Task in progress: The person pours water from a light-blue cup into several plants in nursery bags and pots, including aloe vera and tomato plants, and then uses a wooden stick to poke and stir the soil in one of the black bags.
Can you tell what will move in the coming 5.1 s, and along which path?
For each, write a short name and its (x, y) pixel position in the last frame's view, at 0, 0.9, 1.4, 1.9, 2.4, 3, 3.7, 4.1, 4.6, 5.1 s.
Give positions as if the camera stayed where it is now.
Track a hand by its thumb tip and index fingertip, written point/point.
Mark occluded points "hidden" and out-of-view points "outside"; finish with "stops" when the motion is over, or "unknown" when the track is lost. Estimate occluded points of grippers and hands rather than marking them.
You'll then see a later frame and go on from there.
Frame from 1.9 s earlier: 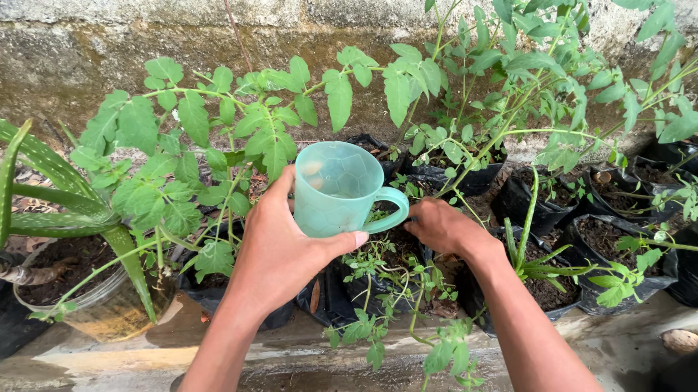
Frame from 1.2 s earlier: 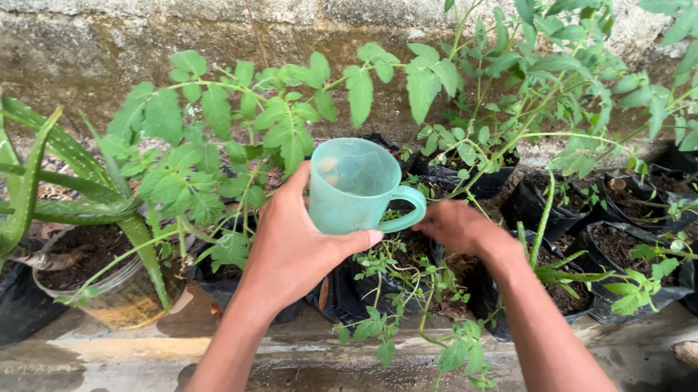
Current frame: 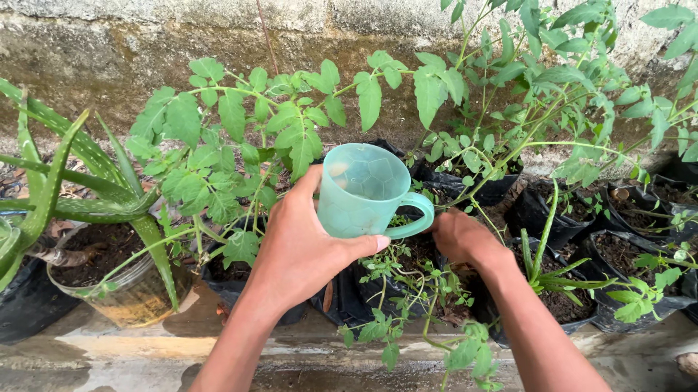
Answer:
light-blue plastic cup with handle: (363, 192) (336, 173) (329, 166) (343, 161) (434, 238) (405, 223) (367, 200) (378, 220) (383, 218) (390, 204)
left hand: (383, 242)/(353, 177) (356, 233)/(333, 154) (353, 227)/(324, 150) (369, 230)/(336, 147) (448, 305)/(416, 220) (421, 284)/(389, 211) (387, 254)/(354, 187) (383, 268)/(355, 204) (379, 260)/(366, 190) (378, 243)/(378, 175)
right hand: (442, 228)/(438, 230) (430, 202)/(428, 198) (433, 227)/(431, 223) (424, 231)/(423, 211) (443, 229)/(441, 221) (437, 230)/(434, 210) (438, 209)/(463, 222) (414, 209)/(403, 211) (407, 216)/(396, 217) (412, 212)/(402, 212)

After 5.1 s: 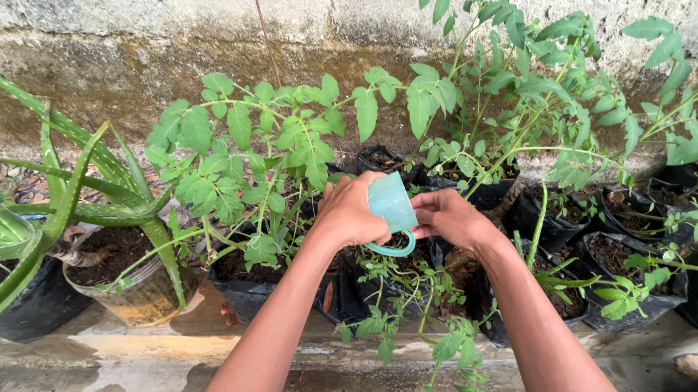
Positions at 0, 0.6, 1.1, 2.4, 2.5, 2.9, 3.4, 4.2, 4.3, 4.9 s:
light-blue plastic cup with handle: (389, 205) (388, 203) (371, 192) (381, 184) (381, 183) (374, 181) (370, 174) (388, 169) (388, 169) (391, 178)
left hand: (379, 242)/(378, 177) (380, 238)/(374, 178) (370, 234)/(348, 173) (395, 225)/(363, 170) (395, 224)/(362, 168) (393, 218)/(357, 163) (388, 215)/(358, 158) (394, 231)/(362, 163) (385, 234)/(356, 170) (357, 212)/(344, 224)
right hand: (412, 213)/(402, 214) (409, 212)/(404, 215) (418, 194)/(429, 209) (407, 226)/(413, 215) (407, 229)/(409, 208) (428, 214)/(420, 206) (418, 190)/(410, 198) (426, 166)/(426, 196) (426, 165)/(428, 196) (430, 172)/(433, 199)

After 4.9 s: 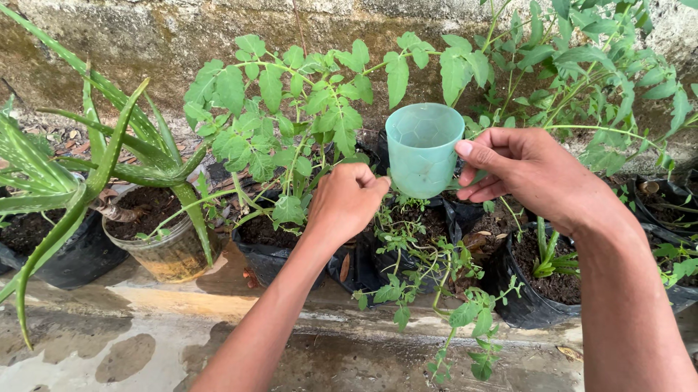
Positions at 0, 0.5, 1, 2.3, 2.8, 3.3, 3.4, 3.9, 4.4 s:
light-blue plastic cup with handle: (423, 150) (420, 156) (387, 159) (514, 143) (442, 185) (361, 213) (355, 215) (320, 230) (308, 255)
left hand: (385, 185)/(371, 197) (434, 210)/(398, 155) (412, 204)/(382, 147) (482, 190)/(452, 130) (400, 224)/(402, 210) (271, 279)/(280, 270) (285, 273)/(291, 260) (264, 244)/(276, 236) (298, 268)/(297, 267)
right hand: (465, 144)/(465, 174) (468, 147)/(467, 179) (423, 170)/(421, 187) (563, 157)/(558, 182) (479, 187)/(501, 205) (378, 212)/(409, 224) (373, 216)/(407, 227) (337, 230)/(379, 249) (318, 259)/(355, 275)

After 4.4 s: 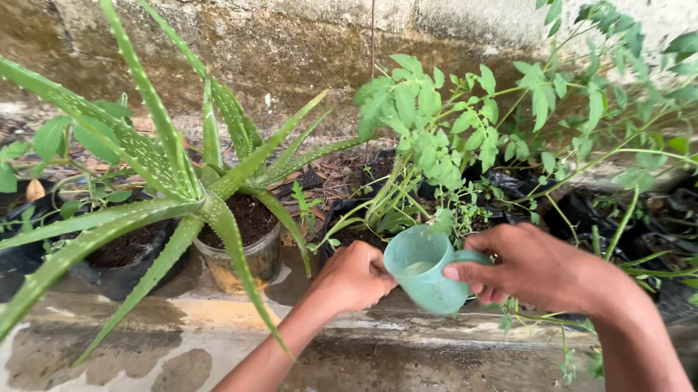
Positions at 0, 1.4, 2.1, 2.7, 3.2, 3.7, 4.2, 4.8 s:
light-blue plastic cup with handle: (426, 268) (288, 285) (248, 275) (252, 249) (270, 270) (239, 289) (230, 278) (217, 292)
left hand: (397, 280)/(388, 278) (308, 321)/(282, 245) (268, 283)/(252, 249) (268, 231)/(239, 214) (293, 285)/(251, 249) (257, 315)/(220, 263) (251, 302)/(217, 256) (238, 316)/(203, 270)
right hand: (451, 272)/(474, 286) (324, 249)/(321, 250) (251, 231)/(250, 234) (280, 210)/(269, 208) (281, 205)/(281, 196) (271, 227)/(278, 225) (254, 213)/(262, 209) (245, 211)/(264, 212)

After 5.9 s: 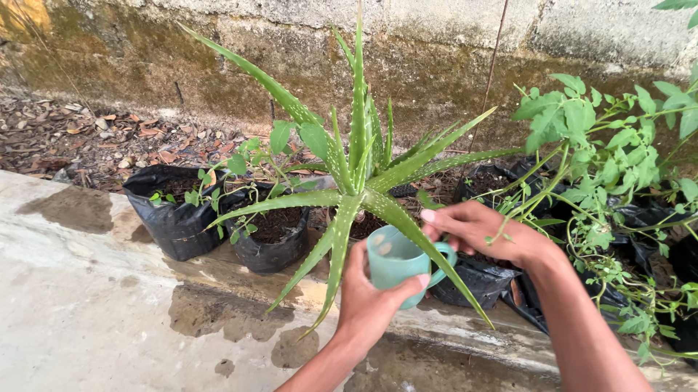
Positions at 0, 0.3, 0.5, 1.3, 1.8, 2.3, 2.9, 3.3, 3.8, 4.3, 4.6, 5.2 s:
light-blue plastic cup with handle: (398, 262) (419, 243) (433, 233) (413, 267) (422, 275) (432, 258) (392, 273) (379, 280) (384, 283) (367, 269) (369, 263) (372, 264)
left hand: (425, 278)/(386, 240) (448, 259)/(413, 219) (462, 287)/(411, 227) (447, 327)/(391, 246) (434, 343)/(422, 255) (415, 327)/(376, 263) (363, 287)/(354, 299) (358, 282)/(348, 292) (365, 279)/(352, 292) (351, 266)/(339, 279) (353, 258)/(343, 274) (356, 258)/(346, 272)
right hand: (430, 218)/(432, 245) (457, 219)/(462, 254) (475, 209)/(482, 240) (449, 264)/(441, 291) (451, 276)/(438, 225) (436, 272)/(434, 196) (417, 212)/(421, 229) (384, 232)/(383, 227) (389, 219)/(394, 223) (398, 219)/(404, 224) (400, 222)/(406, 223) (407, 215)/(400, 210)

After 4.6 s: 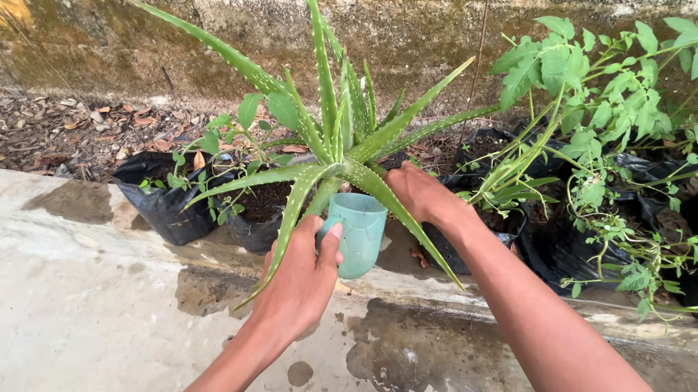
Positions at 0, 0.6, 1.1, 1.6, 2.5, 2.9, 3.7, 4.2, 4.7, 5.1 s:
light-blue plastic cup with handle: (353, 234) (359, 235) (362, 246) (367, 250) (367, 256) (373, 265) (386, 284) (203, 316) (128, 195) (119, 165)
left hand: (336, 231)/(328, 247) (341, 231)/(334, 246) (347, 239)/(338, 259) (348, 245)/(343, 260) (343, 257)/(340, 267) (345, 266)/(341, 277) (335, 282)/(341, 296) (138, 310)/(152, 333) (92, 180)/(92, 205) (99, 153)/(107, 165)
right hand: (392, 192)/(400, 193) (397, 184)/(390, 180) (394, 202)/(386, 191) (394, 202)/(388, 185) (404, 209)/(384, 204) (396, 209)/(387, 205) (402, 233)/(403, 247) (275, 314)/(268, 318) (223, 310)/(225, 285) (232, 267)/(235, 263)

